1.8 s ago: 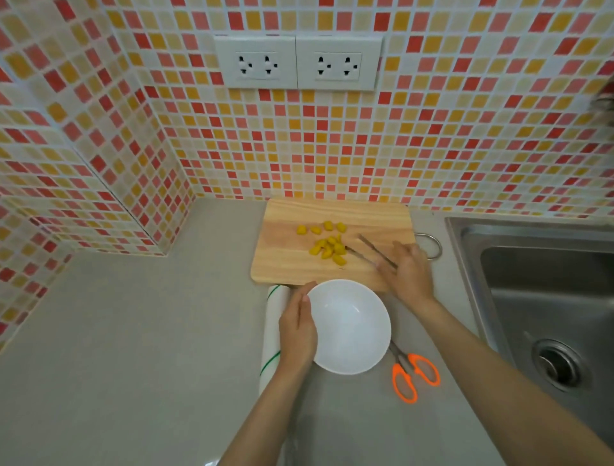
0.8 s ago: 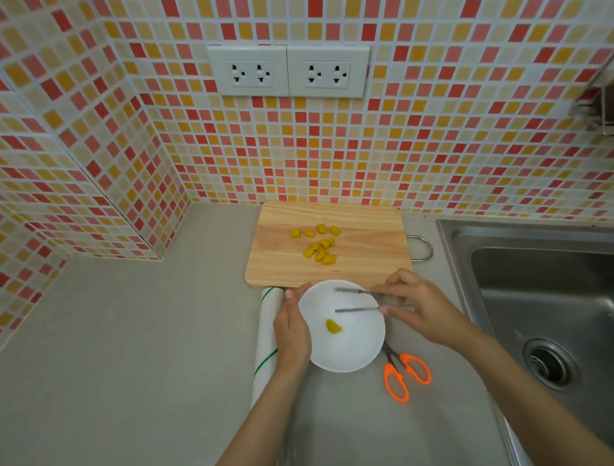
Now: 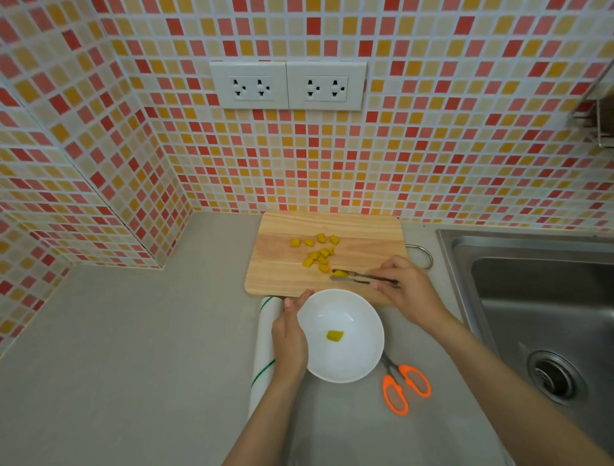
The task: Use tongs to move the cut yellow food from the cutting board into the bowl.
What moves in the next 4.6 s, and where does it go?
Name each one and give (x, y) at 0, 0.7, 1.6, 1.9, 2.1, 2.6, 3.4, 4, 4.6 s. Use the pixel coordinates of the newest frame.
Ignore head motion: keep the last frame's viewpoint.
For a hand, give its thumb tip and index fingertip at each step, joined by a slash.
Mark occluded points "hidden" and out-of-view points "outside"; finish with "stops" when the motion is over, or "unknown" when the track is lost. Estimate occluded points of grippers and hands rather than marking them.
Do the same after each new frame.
metal tongs: (366, 279) (348, 271) (361, 256) (346, 255) (353, 256) (376, 283) (361, 293) (350, 264) (341, 262)
yellow food piece: (339, 274) (351, 364) stops
yellow food piece: hidden hidden (325, 253) (325, 252) (331, 249) (362, 345) stops
yellow food piece: hidden hidden hidden hidden (336, 251) (338, 346) stops
yellow food piece: (322, 259) (322, 259) (322, 259) (322, 259) (322, 259) (322, 259) (335, 286) (353, 335) (353, 335)
right hand: (372, 283)/(366, 271) (348, 275)/(345, 264) (364, 264)/(365, 251) (347, 257)/(347, 248) (357, 259)/(355, 251) (379, 297)/(379, 273) (367, 298)/(362, 287) (353, 270)/(354, 255) (348, 264)/(344, 259)

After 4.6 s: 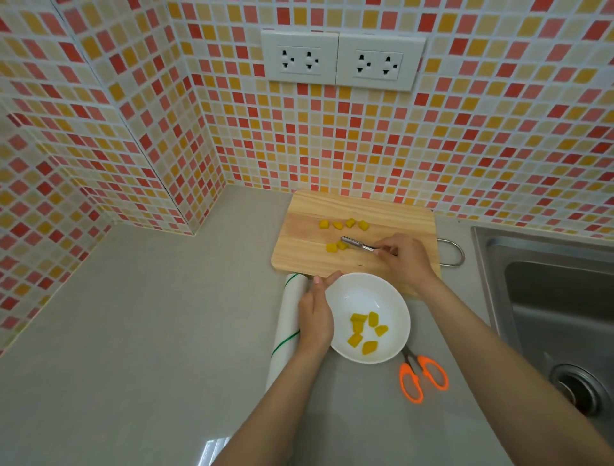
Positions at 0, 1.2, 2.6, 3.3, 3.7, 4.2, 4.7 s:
metal tongs: (369, 248) (387, 258) (370, 252) (393, 318) (397, 244) (376, 232) (390, 293)
yellow food piece: (342, 245) (344, 322) stops
yellow food piece: (332, 247) (332, 247) (332, 247) (371, 322) (373, 336) stops
yellow food piece: (363, 225) (363, 225) (363, 225) (363, 225) (363, 225) (363, 226) (355, 309)
right hand: (376, 251)/(372, 246) (389, 266)/(386, 253) (372, 258)/(370, 244) (401, 320)/(391, 306) (401, 253)/(403, 236) (381, 232)/(379, 228) (397, 301)/(392, 282)

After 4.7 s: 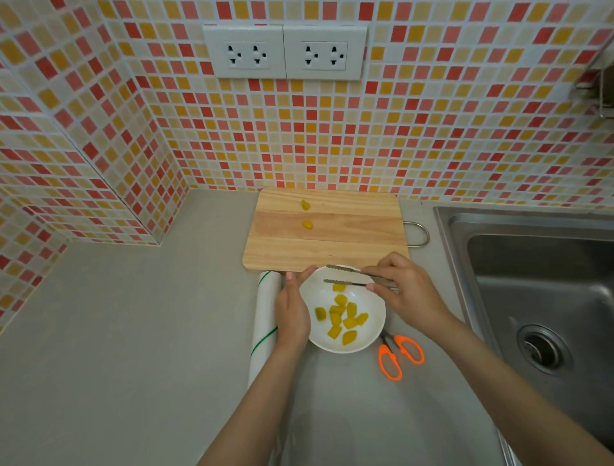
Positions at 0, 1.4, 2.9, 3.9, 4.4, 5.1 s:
metal tongs: (361, 279) (332, 215) (349, 243) (361, 250) (353, 257) (359, 263)
yellow food piece: (307, 224) (307, 224) (321, 235) (325, 262) (325, 262) (332, 259)
yellow food piece: (305, 205) (314, 204) (315, 331) stops
right hand: (368, 286)/(362, 268) (337, 219)/(335, 212) (354, 249)/(350, 240) (367, 257)/(363, 238) (355, 264)/(352, 256) (367, 269)/(359, 259)

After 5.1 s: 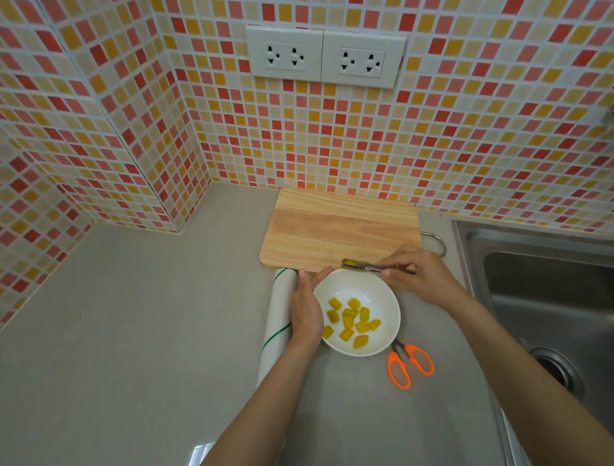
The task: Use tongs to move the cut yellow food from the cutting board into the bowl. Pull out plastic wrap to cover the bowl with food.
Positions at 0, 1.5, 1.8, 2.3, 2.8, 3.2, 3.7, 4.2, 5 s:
metal tongs: (376, 268) (391, 263) stops
white plastic wrap roll with green stripe: (273, 349) (275, 370) (277, 366) (281, 349) (284, 353) (284, 368) (301, 343) (297, 317) (289, 321)
clear plastic wrap sheet: hidden hidden hidden hidden (309, 378) (313, 380) (346, 353) (355, 336) (347, 329)
left hand: (300, 270)/(336, 269) (284, 356)/(280, 352) (268, 352)/(280, 345) (268, 338)/(288, 327) (271, 336)/(286, 331) (295, 357)/(303, 339) (310, 321)/(317, 312) (313, 277)/(297, 247) (302, 283)/(290, 256)
right hand: (383, 275)/(377, 264) (284, 371)/(276, 361) (281, 360)/(277, 354) (295, 353)/(293, 358) (317, 347)/(313, 357) (334, 317)/(325, 329) (388, 299)/(375, 303) (419, 287)/(408, 295) (399, 306)/(393, 311)

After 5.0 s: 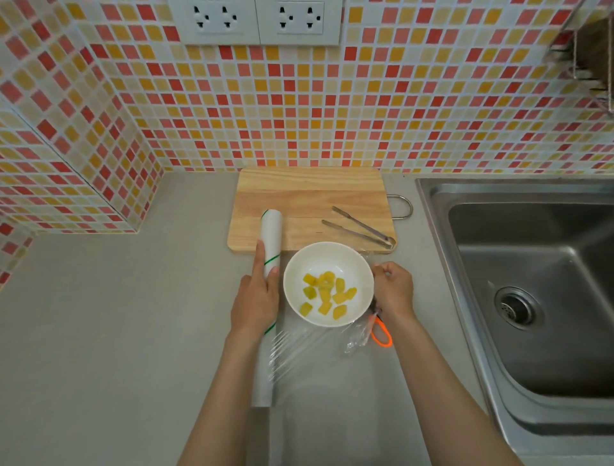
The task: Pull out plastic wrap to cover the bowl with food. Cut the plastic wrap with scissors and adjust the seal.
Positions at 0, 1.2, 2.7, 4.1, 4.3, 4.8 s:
white plastic wrap roll with green stripe: (268, 303) (269, 300) (268, 303) (237, 310) stops
clear plastic wrap sheet: (326, 301) (325, 302) (315, 299) (298, 301) stops
left hand: (274, 264)/(259, 238) (274, 264)/(260, 239) (274, 267)/(256, 243) (240, 278)/(216, 265) (233, 282)/(215, 268) (233, 282)/(216, 267)
right hand: (374, 270)/(368, 276) (348, 220)/(327, 234) (318, 287)/(360, 228) (325, 323)/(337, 235) (365, 268)/(385, 239) (387, 319)/(390, 312)

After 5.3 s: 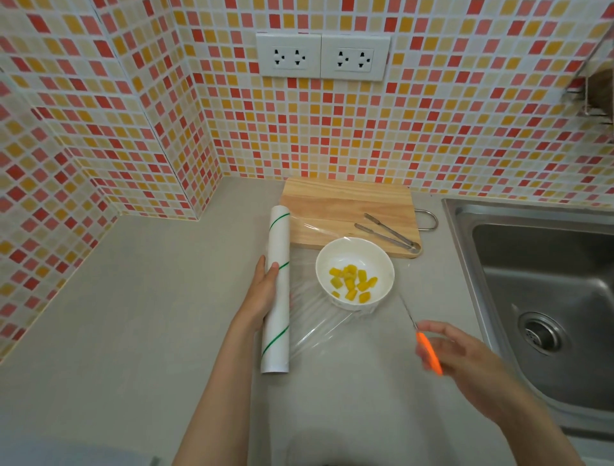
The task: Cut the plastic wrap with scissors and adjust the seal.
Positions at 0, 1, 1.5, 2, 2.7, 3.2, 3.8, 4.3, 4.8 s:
white plastic wrap roll with green stripe: (277, 287) (276, 293) (271, 294) (270, 294) (289, 295) (281, 293) (279, 295) (269, 300) (261, 304)
orange-handled scissors: (421, 337) (316, 348) (313, 350) (306, 341) (313, 334) (303, 318) (294, 288) (286, 260) (281, 236)
clear plastic wrap sheet: (330, 284) (327, 285) (325, 285) (323, 284) (339, 277) (335, 276) (337, 272) (336, 267) (335, 272)
left hand: (276, 262)/(264, 254) (270, 269)/(273, 266) (266, 270)/(270, 268) (265, 270)/(270, 273) (280, 274)/(297, 287) (272, 269)/(263, 251) (269, 269)/(263, 246) (264, 271)/(255, 249) (257, 272)/(249, 247)
right hand: (422, 353)/(411, 332) (295, 349)/(314, 364) (293, 350)/(308, 368) (285, 342)/(308, 358) (294, 333)/(305, 351) (284, 314)/(302, 332) (276, 274)/(291, 301) (272, 244)/(283, 272) (270, 216)/(278, 244)

